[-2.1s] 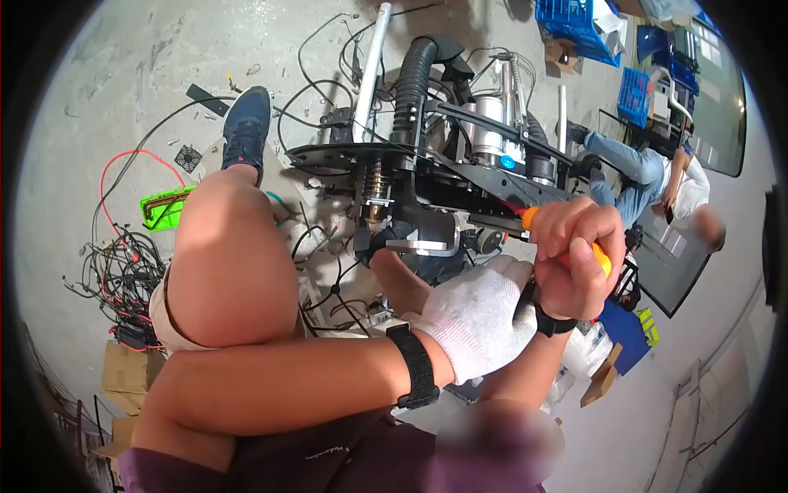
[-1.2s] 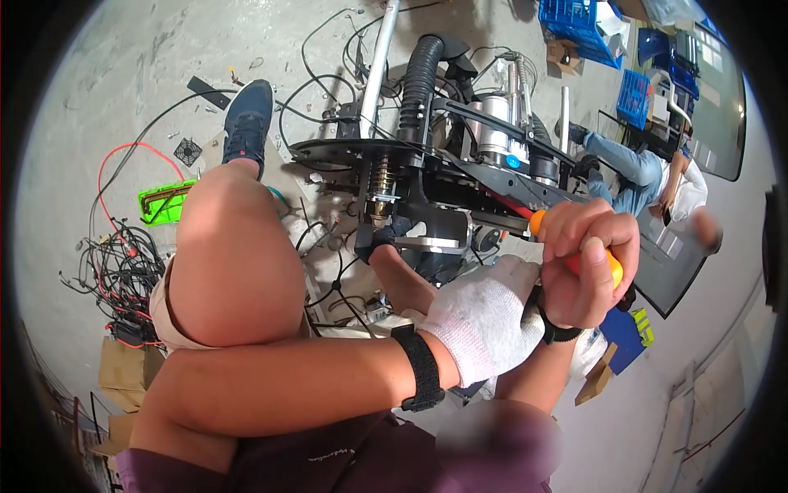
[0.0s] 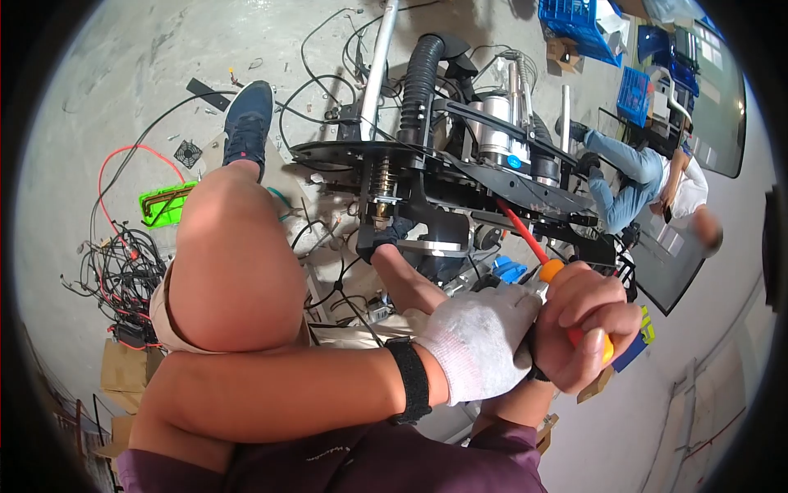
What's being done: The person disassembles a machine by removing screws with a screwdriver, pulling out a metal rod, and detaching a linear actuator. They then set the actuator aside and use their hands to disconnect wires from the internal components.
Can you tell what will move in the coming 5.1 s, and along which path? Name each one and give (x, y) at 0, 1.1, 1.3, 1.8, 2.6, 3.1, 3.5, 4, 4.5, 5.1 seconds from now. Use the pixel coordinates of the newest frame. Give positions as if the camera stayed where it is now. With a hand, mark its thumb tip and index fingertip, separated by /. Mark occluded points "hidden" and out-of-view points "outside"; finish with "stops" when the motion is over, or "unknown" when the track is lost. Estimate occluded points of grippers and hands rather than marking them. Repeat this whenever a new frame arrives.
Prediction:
red and yellow screwdriver: (557, 279) (573, 244) (562, 245) (562, 250) (577, 248) (581, 247) (575, 253) (563, 261) (558, 251) (586, 256)
left hand: (529, 341)/(522, 316) (539, 321)/(535, 292) (532, 322)/(525, 292) (525, 321)/(521, 287) (525, 323)/(531, 282) (535, 317)/(536, 273) (527, 319)/(531, 277) (526, 317)/(520, 288) (519, 312)/(512, 286) (522, 321)/(529, 289)
right hand: (595, 338)/(592, 327) (636, 270)/(623, 263) (612, 276)/(603, 268) (611, 292)/(605, 284) (632, 276)/(620, 270) (637, 277)/(625, 271) (627, 289)/(617, 284) (588, 307)/(587, 296) (597, 283)/(590, 274) (641, 282)/(623, 277)

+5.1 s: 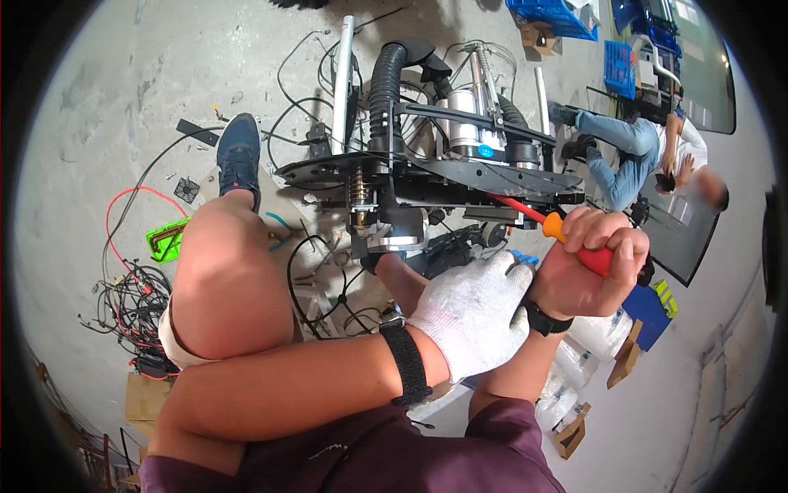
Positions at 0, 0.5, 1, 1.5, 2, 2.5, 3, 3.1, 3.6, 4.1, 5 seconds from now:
red and yellow screwdriver: (564, 232) (571, 237) (567, 240) (549, 238) (538, 239) (527, 238) (533, 238) (530, 235) (522, 228) (519, 228) (585, 241)
left hand: (512, 310)/(516, 277) (511, 314)/(513, 278) (512, 314)/(509, 285) (506, 318)/(501, 286) (502, 329)/(492, 297) (496, 280)/(481, 216) (500, 285)/(487, 216) (498, 283)/(484, 215) (493, 277)/(477, 211) (498, 269)/(479, 213) (502, 266)/(506, 214)
right hand: (630, 251)/(610, 248) (644, 254)/(623, 241) (629, 257)/(612, 255) (615, 258)/(599, 249) (594, 289)/(580, 254) (565, 259)/(564, 254) (579, 269)/(571, 266) (578, 265)/(570, 262) (555, 234)/(556, 241) (533, 222)/(545, 235) (639, 268)/(622, 255)

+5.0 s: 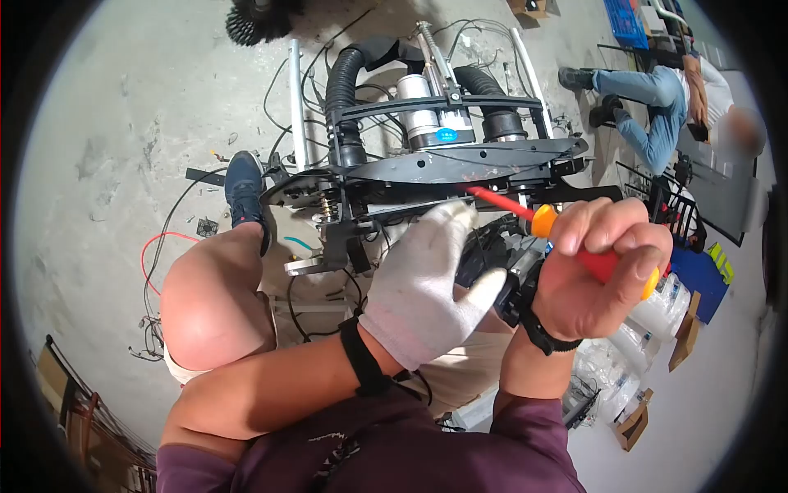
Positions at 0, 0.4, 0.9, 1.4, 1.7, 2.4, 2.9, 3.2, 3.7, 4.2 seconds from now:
red and yellow screwdriver: (560, 230) (504, 218) (493, 218) (497, 196) (504, 189) (581, 159) (582, 195) (586, 214) (583, 200) (560, 197)
left hand: (480, 271)/(469, 209) (483, 279)/(469, 200) (496, 274)/(465, 201) (508, 256)/(470, 183) (520, 255)/(499, 197) (512, 290)/(495, 260) (494, 275)/(489, 240) (493, 277)/(481, 248) (497, 281)/(485, 251) (497, 285)/(486, 261)
right hand: (649, 264)/(625, 243) (565, 247)/(553, 248) (555, 239)/(547, 245) (543, 185)/(544, 203) (530, 164)/(540, 193) (645, 131)/(634, 154) (665, 209)/(644, 220) (655, 224)/(641, 231) (648, 187)/(635, 196) (561, 173)/(588, 191)

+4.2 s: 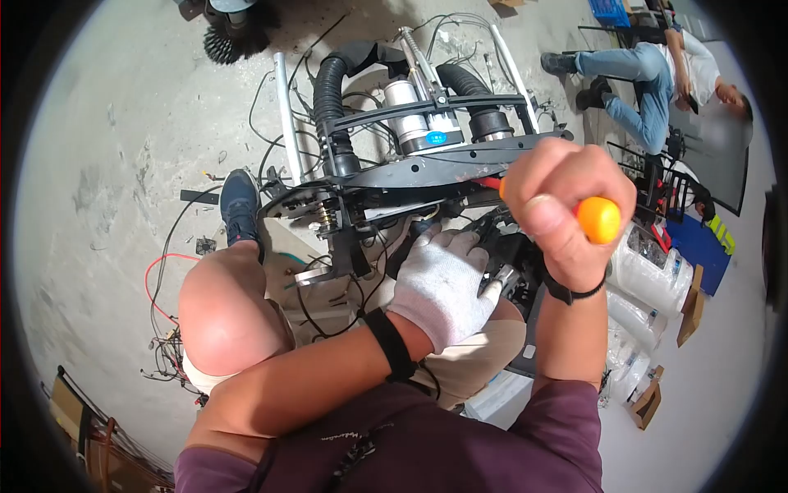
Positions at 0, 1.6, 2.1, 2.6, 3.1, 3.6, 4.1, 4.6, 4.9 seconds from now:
red and yellow screwdriver: (536, 197) (497, 215) (376, 256) (520, 203) (505, 219) (460, 244) (448, 203) (517, 153) (554, 184)
left hand: (490, 280)/(478, 257) (455, 323)/(460, 304) (478, 269)/(489, 255) (450, 337)/(442, 321) (452, 332)/(449, 320) (459, 319)/(456, 310) (463, 315)/(458, 309) (473, 259)/(472, 236) (438, 249)/(437, 172)
right hand: (535, 174)/(565, 187) (514, 195)/(533, 214) (330, 238)/(351, 240) (557, 171)/(564, 187) (544, 224)/(552, 225) (439, 267)/(475, 270) (420, 195)/(444, 212) (532, 112)/(547, 140) (524, 160)/(537, 183)

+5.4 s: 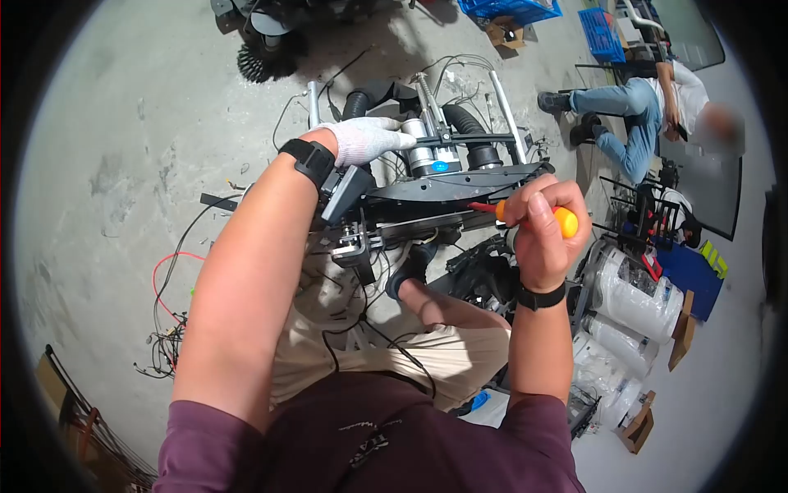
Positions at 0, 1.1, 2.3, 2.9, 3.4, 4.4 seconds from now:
red and yellow screwdriver: (516, 213) (412, 237) (414, 219) (418, 233) (413, 229) (411, 226)
left hand: (415, 143)/(401, 127) (409, 151)/(406, 133) (413, 247)/(413, 167) (391, 270)/(404, 229) (397, 273)/(395, 226) (386, 274)/(392, 225)
right hand: (534, 200)/(537, 208) (374, 230)/(395, 238) (381, 230)/(398, 201) (410, 249)/(425, 220) (407, 243)/(421, 214) (411, 243)/(419, 215)

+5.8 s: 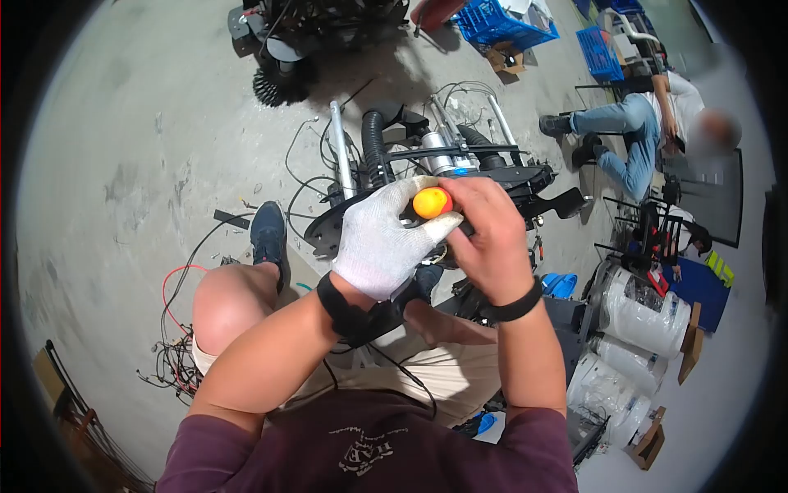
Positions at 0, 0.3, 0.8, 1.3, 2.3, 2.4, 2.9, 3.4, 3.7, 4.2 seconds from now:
red and yellow screwdriver: (437, 202) (426, 208) hidden hidden (429, 217) (425, 218) (382, 215) (397, 224) (403, 226) (416, 227)
left hand: (448, 222)/(428, 182) (463, 208)/(441, 189) (462, 197)/(441, 170) (468, 213)/(443, 200) (421, 216)/(407, 201) (417, 214)/(409, 205) (360, 226)/(382, 196) (378, 234)/(401, 206) (385, 235)/(407, 206) (391, 244)/(418, 216)
right hand: (457, 225)/(448, 179) (388, 132)/(379, 71) (296, 180)/(309, 121) (369, 166)/(372, 123) (574, 354)/(539, 375) (598, 348)/(558, 376) (561, 284)/(524, 336) (579, 302)/(538, 352) (583, 304)/(545, 354) (579, 320)/(532, 351)

